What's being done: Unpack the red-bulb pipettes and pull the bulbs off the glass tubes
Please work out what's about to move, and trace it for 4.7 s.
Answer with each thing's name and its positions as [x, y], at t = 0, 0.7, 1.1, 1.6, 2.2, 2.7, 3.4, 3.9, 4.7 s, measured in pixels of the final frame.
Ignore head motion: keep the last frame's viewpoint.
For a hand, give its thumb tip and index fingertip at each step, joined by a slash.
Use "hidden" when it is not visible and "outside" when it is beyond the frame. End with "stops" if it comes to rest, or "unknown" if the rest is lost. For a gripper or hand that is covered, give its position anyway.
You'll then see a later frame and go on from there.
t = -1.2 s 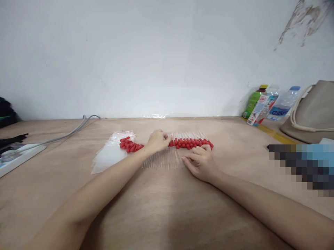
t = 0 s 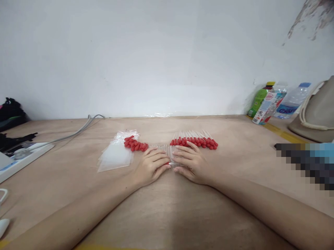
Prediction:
red rubber bulb: [166, 164] [167, 167] [156, 158] [129, 129] [132, 140] [130, 141] hidden hidden hidden
clear glass pipette tube: [175, 164] [175, 168] [184, 156] [168, 149] [164, 158] hidden hidden hidden hidden
red rubber bulb: hidden hidden hidden hidden hidden hidden [172, 143] [165, 137] [164, 157]
clear glass pipette tube: hidden hidden hidden hidden hidden hidden [174, 136] [170, 128] [172, 157]
left hand: [170, 166]/[172, 163] [169, 169]/[172, 169] [154, 159]/[157, 157] [133, 130]/[131, 127] [135, 136]/[133, 142] [133, 134]/[132, 138] [174, 142]/[169, 145] [165, 137]/[163, 141] [166, 158]/[169, 155]
right hand: [175, 167]/[172, 161] [180, 170]/[173, 167] [190, 159]/[185, 155] [171, 151]/[169, 153] [164, 158]/[167, 159] [171, 157]/[174, 156] [202, 158]/[203, 160] [195, 154]/[192, 147] [173, 158]/[171, 156]

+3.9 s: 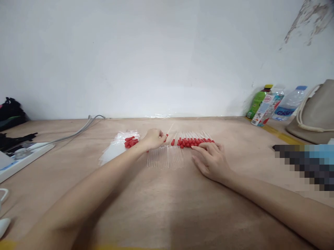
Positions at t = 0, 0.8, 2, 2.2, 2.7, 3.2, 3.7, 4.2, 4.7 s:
red rubber bulb: [166, 138] [165, 157] [153, 149] [134, 131] [129, 140] hidden hidden hidden hidden
clear glass pipette tube: [171, 128] [172, 157] [178, 148] [174, 146] [171, 155] [170, 157] hidden hidden hidden
red rubber bulb: [173, 142] [173, 142] [173, 142] [173, 142] [173, 142] [173, 142] [171, 142] [159, 149] [168, 157]
clear glass pipette tube: [176, 135] [176, 135] [176, 135] [176, 135] [176, 135] [176, 135] [175, 135] [173, 148] [173, 157]
left hand: [166, 138]/[163, 141] [167, 159]/[169, 156] [154, 150]/[155, 152] [136, 131]/[137, 132] [136, 136]/[132, 136] [146, 133]/[144, 134] [171, 141]/[167, 143] [160, 151]/[159, 150] [170, 160]/[171, 156]
right hand: [195, 155]/[193, 148] [174, 158]/[172, 156] [182, 152]/[179, 151] [180, 149]/[176, 147] [173, 152]/[171, 152] [165, 161]/[170, 153] [189, 159]/[188, 159] [185, 160]/[185, 141] [174, 157]/[174, 158]

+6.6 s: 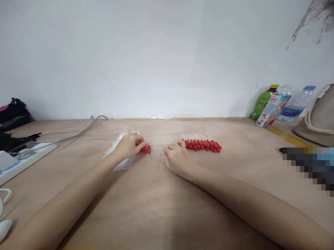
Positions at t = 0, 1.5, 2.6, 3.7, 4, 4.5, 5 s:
red rubber bulb: hidden [183, 144] [166, 162] [170, 168] [167, 168] [133, 135] [129, 137]
clear glass pipette tube: hidden [182, 136] [175, 162] [174, 168] [174, 169] [178, 149] [165, 152]
left hand: [146, 142]/[143, 146] [183, 140]/[178, 146] [169, 166]/[170, 158] [169, 169]/[170, 171] [167, 169]/[167, 171] [137, 133]/[137, 139] [134, 135]/[132, 138]
right hand: [166, 154]/[166, 156] [209, 160]/[210, 164] [176, 164]/[173, 162] [179, 171]/[175, 170] [180, 172]/[176, 169] [185, 154]/[182, 152] [168, 148]/[166, 148]

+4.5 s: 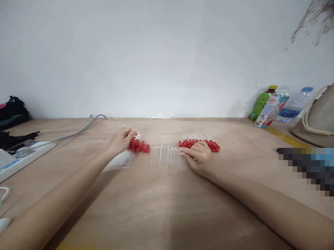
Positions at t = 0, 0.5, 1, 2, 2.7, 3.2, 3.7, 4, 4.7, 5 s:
clear glass pipette tube: [176, 149] [164, 152] [163, 155] hidden hidden hidden hidden hidden hidden hidden
red rubber bulb: hidden hidden hidden [180, 145] [160, 149] [167, 160] [169, 163] [169, 166] [134, 127] [130, 129]
clear glass pipette tube: hidden hidden hidden [182, 137] [175, 148] [174, 160] [175, 164] [176, 166] [177, 146] [169, 152]
left hand: [136, 133]/[136, 139] [133, 135]/[131, 138] [127, 132]/[126, 135] [180, 143]/[176, 144] [162, 150]/[162, 149] [170, 162]/[172, 157] [170, 165]/[172, 164] [170, 166]/[172, 165] [134, 129]/[137, 128] [132, 130]/[130, 129]
right hand: [183, 154]/[180, 152] [167, 148]/[164, 148] [155, 158]/[164, 155] [192, 162]/[194, 167] [187, 157]/[185, 143] [177, 161]/[174, 159] [176, 166]/[173, 165] [179, 168]/[175, 166] [184, 150]/[178, 147] [172, 149]/[170, 149]

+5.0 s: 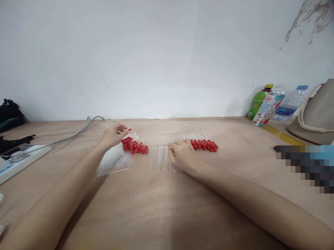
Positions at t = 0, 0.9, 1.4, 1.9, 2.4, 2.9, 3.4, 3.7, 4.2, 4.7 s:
red rubber bulb: hidden [183, 143] [185, 143] [173, 144] [158, 157] [163, 159] [166, 163] [155, 157] [127, 127] [126, 140]
clear glass pipette tube: hidden [182, 136] [186, 136] [181, 136] [170, 157] [170, 159] [171, 163] [179, 156] [171, 148] [166, 157]
left hand: [130, 131]/[128, 130] [142, 133]/[142, 133] [191, 143]/[183, 143] [173, 145]/[169, 148] [156, 159]/[154, 157] [166, 160]/[168, 158] [166, 163]/[168, 163] [157, 159]/[160, 159] [128, 129]/[127, 125] [129, 136]/[126, 138]
right hand: [171, 149]/[168, 149] [182, 160]/[184, 163] [197, 164]/[197, 168] [197, 160]/[193, 152] [172, 159]/[169, 154] [172, 161]/[170, 158] [175, 165]/[169, 163] [186, 160]/[178, 156] [174, 150]/[168, 148] [157, 164]/[165, 159]

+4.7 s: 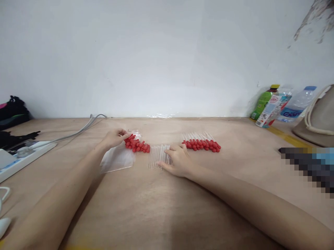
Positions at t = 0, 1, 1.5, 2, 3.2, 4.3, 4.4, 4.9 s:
red rubber bulb: hidden [185, 144] [163, 146] [162, 154] [168, 164] [128, 139] [128, 140] hidden
clear glass pipette tube: hidden [185, 136] [173, 137] [174, 151] [173, 165] [178, 155] stops
left hand: [131, 134]/[128, 136] [188, 145]/[183, 145] [160, 148]/[159, 148] [157, 157]/[158, 155] [168, 166]/[170, 165] [132, 135]/[131, 138] [131, 132]/[130, 132] [179, 144]/[175, 144]
right hand: [159, 163]/[167, 159] [195, 167]/[194, 170] [193, 155]/[190, 151] [176, 158]/[173, 147] [178, 167]/[172, 164] [180, 154]/[178, 154] [176, 157]/[177, 157] [195, 156]/[197, 162]

